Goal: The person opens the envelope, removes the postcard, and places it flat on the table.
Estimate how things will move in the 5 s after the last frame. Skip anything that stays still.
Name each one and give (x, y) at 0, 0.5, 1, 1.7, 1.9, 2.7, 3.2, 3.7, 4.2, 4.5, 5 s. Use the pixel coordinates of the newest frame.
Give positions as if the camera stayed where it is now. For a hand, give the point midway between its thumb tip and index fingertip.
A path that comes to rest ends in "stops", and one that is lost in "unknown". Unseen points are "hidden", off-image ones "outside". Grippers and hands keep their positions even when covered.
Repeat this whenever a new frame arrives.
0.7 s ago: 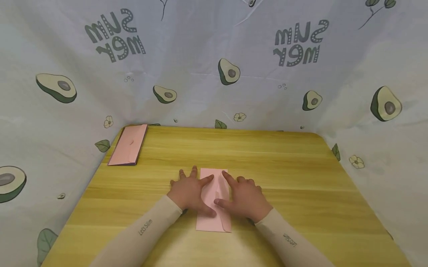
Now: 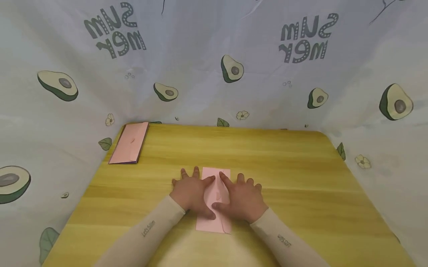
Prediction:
left hand: (223, 198) (221, 197) (220, 195) (224, 198) (224, 198) (223, 199) (224, 199) (235, 196) (241, 200) (239, 199) (238, 197)
right hand: (224, 191) (223, 193) (224, 190) (228, 192) (230, 190) (245, 196) (244, 198) stops

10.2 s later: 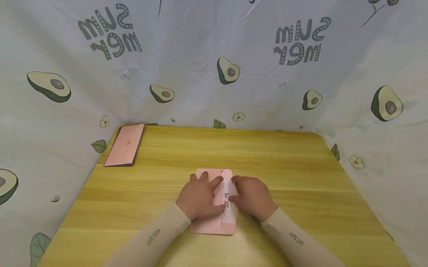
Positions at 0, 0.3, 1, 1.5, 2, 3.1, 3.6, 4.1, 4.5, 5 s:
pink envelope: (213, 201) (213, 201) (213, 201) (213, 200) (213, 201) (201, 194) (180, 182) (164, 171) (157, 159) (157, 150)
white postcard with red characters: (227, 200) (227, 200) (228, 200) (230, 197) (236, 192) (242, 189) (224, 185) (205, 169) (193, 157) (186, 147)
left hand: (231, 193) (231, 192) (231, 193) (230, 193) (231, 194) (215, 186) (194, 175) (180, 163) (173, 151) (169, 144)
right hand: (239, 190) (239, 188) (240, 190) (246, 186) (253, 179) (259, 177) (242, 176) (218, 161) (204, 154) (197, 146)

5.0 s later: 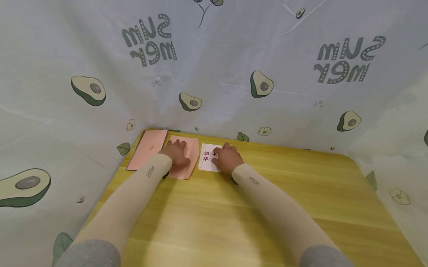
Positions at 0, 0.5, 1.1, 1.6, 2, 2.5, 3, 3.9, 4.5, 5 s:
pink envelope: (147, 149) (147, 149) (147, 149) (147, 149) (152, 144) (151, 146) (152, 148) (150, 148) (151, 146) (159, 145)
left hand: (193, 152) (194, 149) (193, 150) (182, 144) (163, 145) (161, 147) (162, 150) (161, 150) (160, 148) (168, 146)
right hand: (221, 157) (218, 153) (219, 152) (222, 153) (234, 165) (243, 191) stops

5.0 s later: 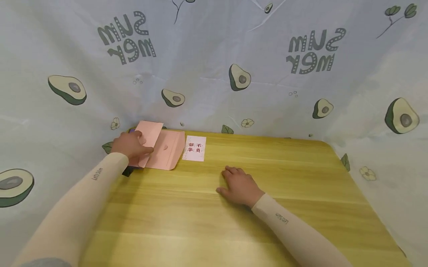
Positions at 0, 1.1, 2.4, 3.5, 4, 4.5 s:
pink envelope: (144, 142) (201, 182) (205, 204) (210, 218) stops
left hand: (152, 142) (209, 183) (213, 209) (223, 215) stops
right hand: (227, 182) (233, 166) (231, 194) (227, 187) stops

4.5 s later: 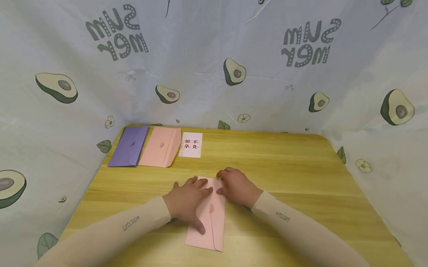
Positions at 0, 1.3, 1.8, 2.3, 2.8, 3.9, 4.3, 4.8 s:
right hand: (225, 185) (219, 202) (220, 206) stops

